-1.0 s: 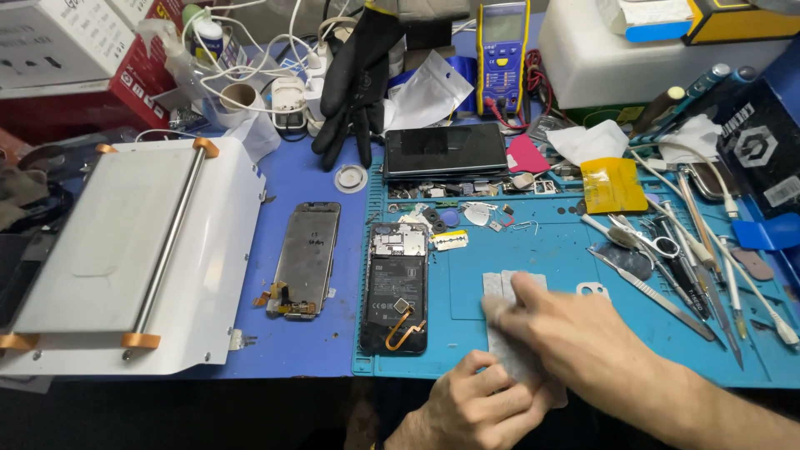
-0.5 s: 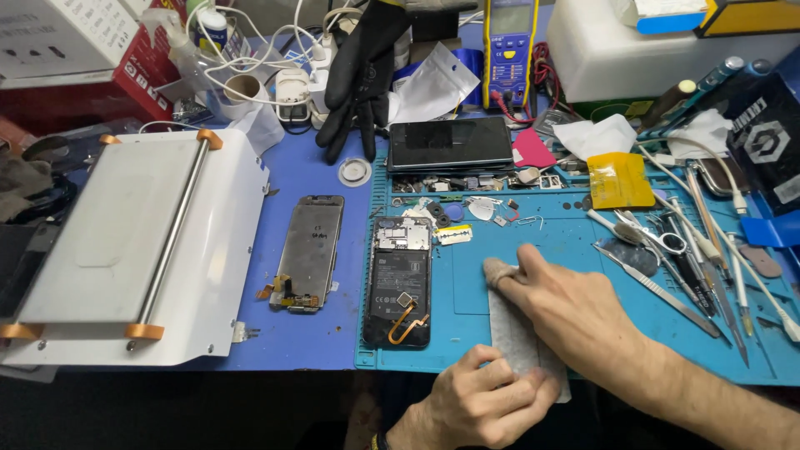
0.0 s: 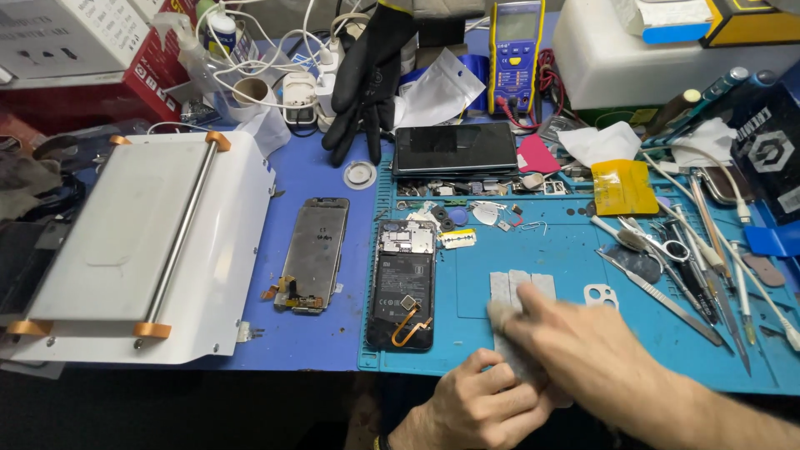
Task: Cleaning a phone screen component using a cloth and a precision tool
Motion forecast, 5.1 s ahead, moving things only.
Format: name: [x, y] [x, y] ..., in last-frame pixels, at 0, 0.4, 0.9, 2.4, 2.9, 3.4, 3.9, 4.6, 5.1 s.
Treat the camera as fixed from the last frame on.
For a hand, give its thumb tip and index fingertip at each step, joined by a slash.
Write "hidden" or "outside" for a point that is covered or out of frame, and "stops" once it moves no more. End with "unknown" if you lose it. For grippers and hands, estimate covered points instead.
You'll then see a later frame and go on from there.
crumpled grey cleaning cloth: [502, 314] [499, 296] [514, 304] [520, 321] [510, 325] [522, 279] [530, 275] [524, 335] [508, 282]
right hand: [536, 330]/[517, 316] [531, 328]/[497, 299] [543, 326]/[523, 308] [561, 341]/[529, 314] [540, 348]/[534, 343] [552, 322]/[522, 291] [556, 319]/[535, 298] [558, 358]/[546, 350] [540, 329]/[507, 308]

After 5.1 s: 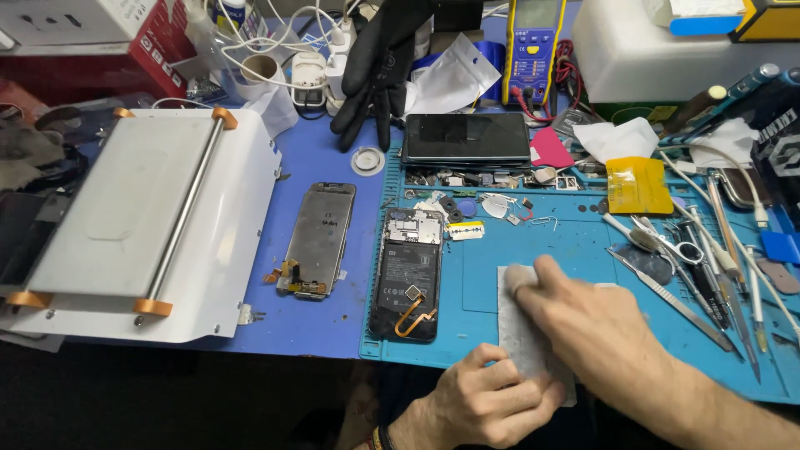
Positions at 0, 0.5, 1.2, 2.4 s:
crumpled grey cleaning cloth: [519, 279] [513, 271] [507, 331] [611, 360]
left hand: [555, 393]/[557, 395] [554, 387]/[558, 388] [564, 391]/[562, 392] [597, 432]/[585, 372]
right hand: [549, 328]/[516, 305] [542, 315]/[511, 284] [547, 355]/[508, 323] [607, 399]/[611, 377]

